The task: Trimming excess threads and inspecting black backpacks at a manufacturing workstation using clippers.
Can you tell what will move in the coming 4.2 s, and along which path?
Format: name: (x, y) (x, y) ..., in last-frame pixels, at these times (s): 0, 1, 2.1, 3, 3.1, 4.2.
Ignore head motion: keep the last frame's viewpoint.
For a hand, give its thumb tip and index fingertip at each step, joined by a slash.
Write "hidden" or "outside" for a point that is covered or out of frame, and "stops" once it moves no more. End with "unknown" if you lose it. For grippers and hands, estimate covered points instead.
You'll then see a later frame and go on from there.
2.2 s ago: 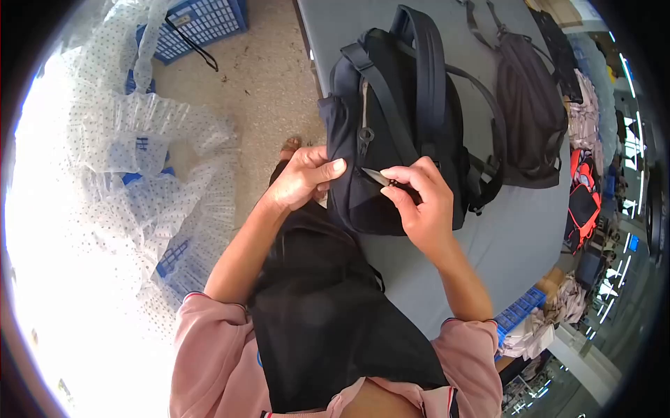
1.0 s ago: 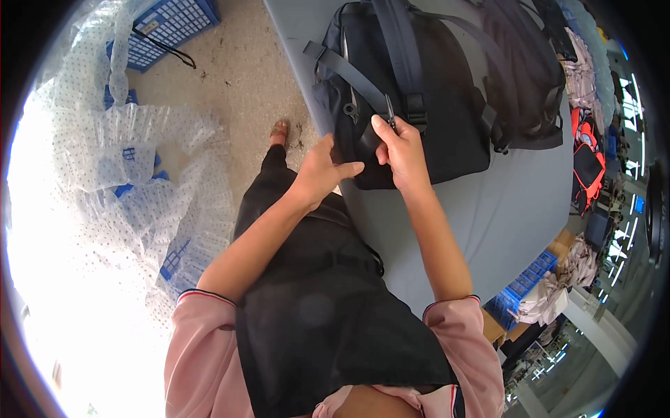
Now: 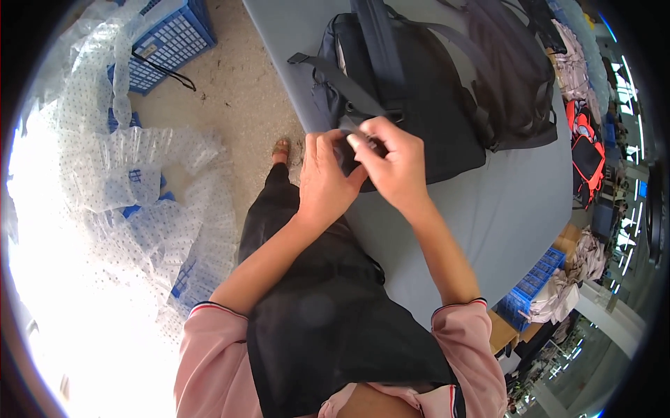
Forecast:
thread clippers with orange cord: (371, 143) (380, 145) (383, 168) (372, 135) (372, 133) (394, 118)
left hand: (360, 166)/(339, 132) (325, 139)/(333, 139) (314, 132)/(328, 129) (320, 141)/(331, 143) (323, 143)/(333, 145) (352, 133)/(348, 128)
right hand: (357, 140)/(361, 138) (372, 146)/(378, 141) (375, 165)/(369, 155) (363, 144)/(374, 130) (364, 140)/(376, 127) (372, 125)/(376, 133)

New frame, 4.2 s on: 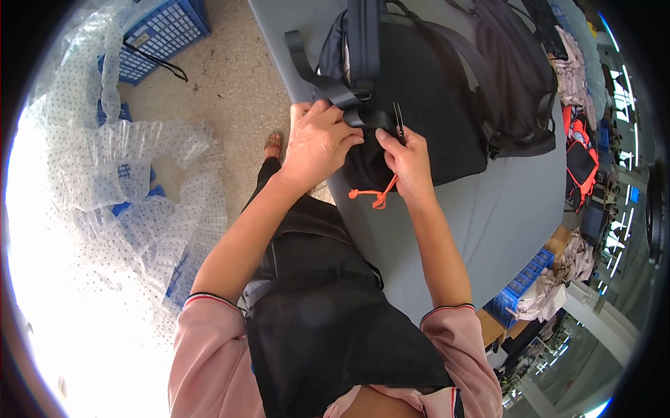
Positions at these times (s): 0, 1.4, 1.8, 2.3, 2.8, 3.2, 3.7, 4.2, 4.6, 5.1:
black backpack: (406, 96) (410, 117) (415, 114) (394, 132) (408, 141) (430, 141) (448, 137) (457, 146) (457, 146) (451, 145)
thread clippers with orange cord: (400, 125) (460, 172) (426, 179) (501, 253) (462, 193) (462, 201) (471, 199) (479, 213) (482, 205) (481, 204)
left hand: (355, 139)/(351, 133) (383, 152)/(393, 150) (385, 153)/(395, 152) (317, 177)/(319, 180) (449, 158)/(454, 146) (457, 167)/(464, 153) (472, 160)/(469, 149) (483, 153)/(472, 155) stops
right hand: (377, 131)/(381, 141) (457, 175)/(462, 159) (428, 188)/(435, 175) (498, 232)/(507, 227) (458, 182)/(460, 185) (452, 180)/(453, 178) (460, 186)/(460, 179) (474, 215)/(482, 204) (477, 210)/(487, 201) (477, 210)/(486, 201)

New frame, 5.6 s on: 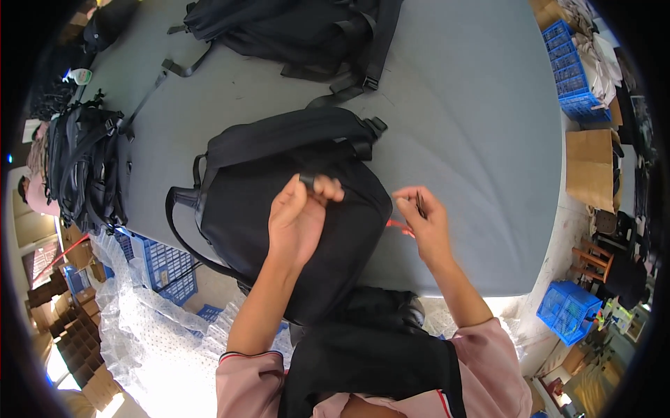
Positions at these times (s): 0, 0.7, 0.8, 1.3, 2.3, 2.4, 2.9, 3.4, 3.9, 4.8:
black backpack: (293, 214) (309, 233) (313, 232) (311, 245) (289, 267) (292, 268) (292, 259) (292, 251) (292, 256) (306, 256)
thread clippers with orange cord: (421, 205) (441, 200) (431, 180) (410, 211) (383, 279) (382, 285) (359, 287) (368, 285) (344, 240) (396, 262)
left hand: (303, 177)/(322, 193) (307, 203)/(311, 235) (322, 212)/(316, 233) (398, 276)/(371, 242) (340, 311)/(341, 287) (341, 312)/(343, 289) (347, 308)/(350, 288) (343, 303)/(346, 284) (365, 310)/(375, 288) (350, 284)/(348, 257)
right hand: (399, 198)/(396, 192) (415, 197)/(404, 192) (415, 170)/(402, 161) (383, 234)/(380, 228) (379, 285)/(379, 267) (380, 288)/(377, 275) (377, 285)/(372, 283) (367, 289)/(363, 276) (334, 268)/(320, 240) (391, 270)/(395, 251)

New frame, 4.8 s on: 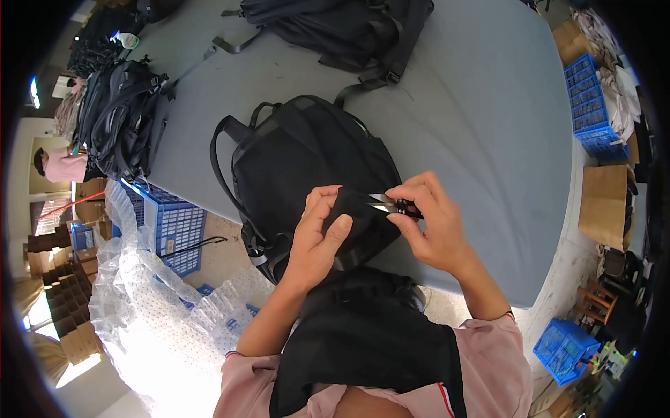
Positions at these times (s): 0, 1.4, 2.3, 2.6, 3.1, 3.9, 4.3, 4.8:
black backpack: (316, 188) (321, 198) (354, 190) (340, 188) (359, 182) stops
thread clippers with orange cord: (396, 206) (342, 241) (486, 213) (477, 199) (490, 191) (466, 189) (468, 193) (457, 190)
left hand: (351, 219)/(353, 201) (369, 136)/(366, 122) (420, 179)/(430, 170) (450, 195)/(463, 179) (444, 183)/(447, 162) (437, 171)/(444, 180) stops
right hand: (390, 216)/(395, 193) (359, 222)/(338, 204) (480, 206)/(492, 197) (467, 198)/(473, 199) (477, 182)/(483, 179) (462, 192)/(470, 185) (462, 198)/(470, 188) (457, 194)/(465, 186)

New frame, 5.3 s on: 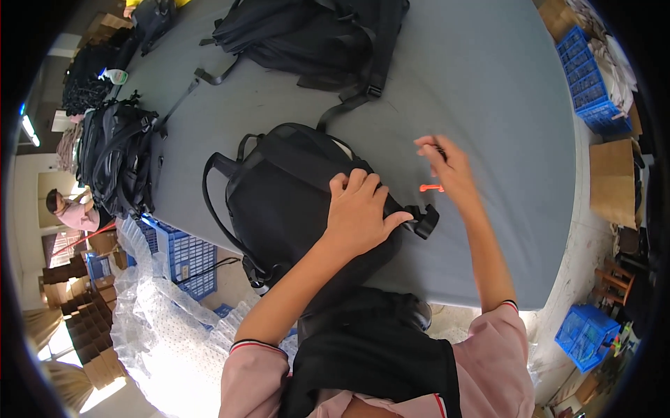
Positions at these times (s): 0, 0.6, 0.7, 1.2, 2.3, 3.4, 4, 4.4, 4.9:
black backpack: (309, 212) (299, 216) (298, 213) (286, 213) (279, 214) (272, 214) (282, 211) stops
thread clippers with orange cord: (440, 152) (401, 217) (395, 190) (327, 153) (310, 171) (272, 159) (287, 134) (289, 151) (295, 150)
left hand: (404, 217)/(387, 189) (322, 267)/(294, 271) (302, 261)/(274, 269) (272, 183)/(262, 166) (258, 141)/(259, 154) (275, 162)/(282, 163) (288, 160)/(294, 159) stops
right hand: (425, 149)/(419, 148) (386, 234)/(383, 241) (379, 205)/(377, 213) (318, 160)/(322, 164) (300, 188)/(299, 169) (274, 157)/(254, 152) (280, 146)/(278, 136) (297, 152)/(289, 144) (301, 154)/(292, 145)

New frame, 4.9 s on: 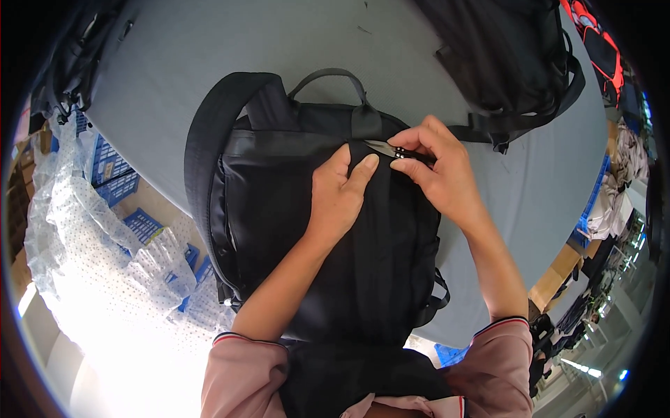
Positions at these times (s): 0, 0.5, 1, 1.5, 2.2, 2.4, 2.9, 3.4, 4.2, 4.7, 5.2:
black backpack: (325, 222) (326, 221) (326, 222) (327, 223) (328, 223) (327, 222) (338, 228) (348, 244) (328, 267) (331, 229) (341, 242)
thread clippers with orange cord: (396, 152) (396, 155) (395, 157) (401, 160) (393, 156) (395, 146) (460, 125) (483, 248) (511, 277) (444, 217) (453, 261)
left hand: (374, 155)/(380, 151) (375, 157)/(380, 155) (375, 157)/(378, 155) (376, 156)/(379, 154) (375, 154)/(379, 151) (375, 155)/(377, 151) (378, 219)/(385, 199) (381, 61)/(372, 50) (295, 329)/(276, 297) (258, 223)/(256, 189) (160, 395)/(133, 380)
right hand: (400, 161)/(398, 143) (399, 166)/(399, 150) (397, 167)/(398, 149) (398, 169)/(401, 153) (395, 164)/(396, 147) (392, 165)/(396, 139) (436, 117)/(432, 121) (513, 231)/(481, 209) (483, 278)/(474, 268) (420, 229)/(433, 201) (488, 242)/(494, 236)

